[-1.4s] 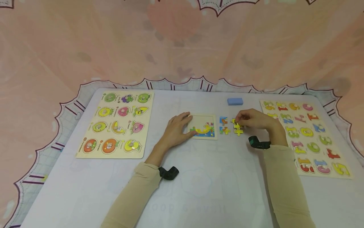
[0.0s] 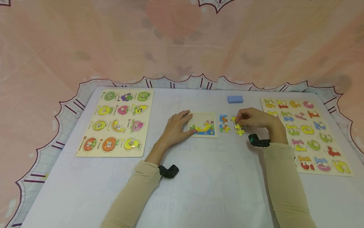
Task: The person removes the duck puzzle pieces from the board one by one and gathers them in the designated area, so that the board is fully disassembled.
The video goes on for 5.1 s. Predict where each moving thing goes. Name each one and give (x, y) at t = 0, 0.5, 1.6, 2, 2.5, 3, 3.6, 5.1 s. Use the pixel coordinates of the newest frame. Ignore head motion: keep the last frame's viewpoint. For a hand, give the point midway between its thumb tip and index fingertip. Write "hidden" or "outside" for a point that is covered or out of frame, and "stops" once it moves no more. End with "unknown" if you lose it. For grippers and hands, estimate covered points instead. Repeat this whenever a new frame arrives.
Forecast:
right hand: (233, 124) (233, 124) (218, 119) (206, 121) (203, 125) (203, 125) (204, 125) (208, 121)

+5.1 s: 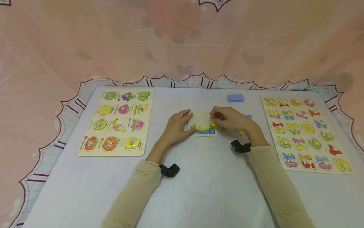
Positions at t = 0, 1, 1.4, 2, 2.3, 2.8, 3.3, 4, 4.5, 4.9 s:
pink and yellow puzzle piece: (216, 121) (227, 121) (234, 123) (242, 124) (246, 126) (248, 128) stops
right hand: (209, 120) (222, 118) (229, 118) (235, 122) (239, 123) (242, 125) (242, 125) (243, 116) (225, 113) (199, 121)

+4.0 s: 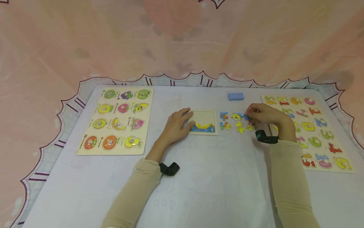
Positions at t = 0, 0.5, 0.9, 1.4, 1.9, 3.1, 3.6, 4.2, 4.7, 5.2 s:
blue and green corner puzzle piece: (195, 128) (195, 128) (195, 128) (193, 128) (195, 127) (204, 119) (214, 123) (225, 132) (227, 135) (227, 137)
right hand: (243, 115) (225, 111) (199, 120) (194, 125) (194, 124) (204, 115) (212, 119) (223, 128) (223, 130) (222, 131)

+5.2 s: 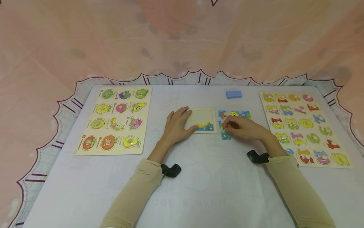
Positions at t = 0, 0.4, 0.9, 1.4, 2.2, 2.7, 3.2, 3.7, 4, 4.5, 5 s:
yellow and blue edge puzzle piece: (201, 127) (201, 127) (201, 127) (201, 127) (200, 127) (202, 126) (210, 128) (216, 127) (221, 127) (227, 128) (233, 130)
right hand: (221, 130) (221, 130) (220, 131) (214, 127) (199, 127) (202, 124) (209, 125) (215, 123) (219, 124) (225, 125) (230, 128)

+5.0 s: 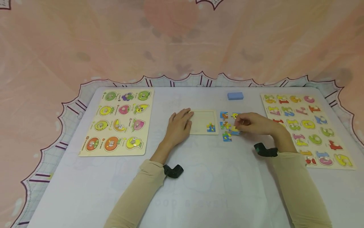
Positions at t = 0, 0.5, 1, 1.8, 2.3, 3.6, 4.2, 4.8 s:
yellow and blue edge puzzle piece: (235, 130) (238, 134) (241, 136) stops
right hand: (232, 129) (235, 132) (238, 134) (238, 134) (237, 133) (205, 127) (206, 127) (205, 124)

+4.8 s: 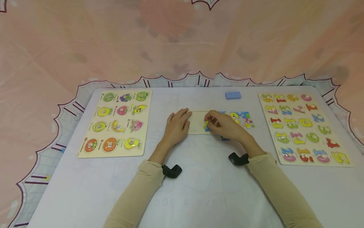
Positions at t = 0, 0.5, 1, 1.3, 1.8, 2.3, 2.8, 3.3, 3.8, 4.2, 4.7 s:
blue corner puzzle piece with yellow patch: (208, 126) (212, 126) (220, 126) (224, 127) (232, 127) (239, 129) (244, 131) (248, 132) (251, 133) stops
right hand: (203, 123) (207, 123) (215, 122) (218, 123) (226, 123) (234, 126) (239, 127) (242, 128) (245, 129) (247, 131) (247, 132)

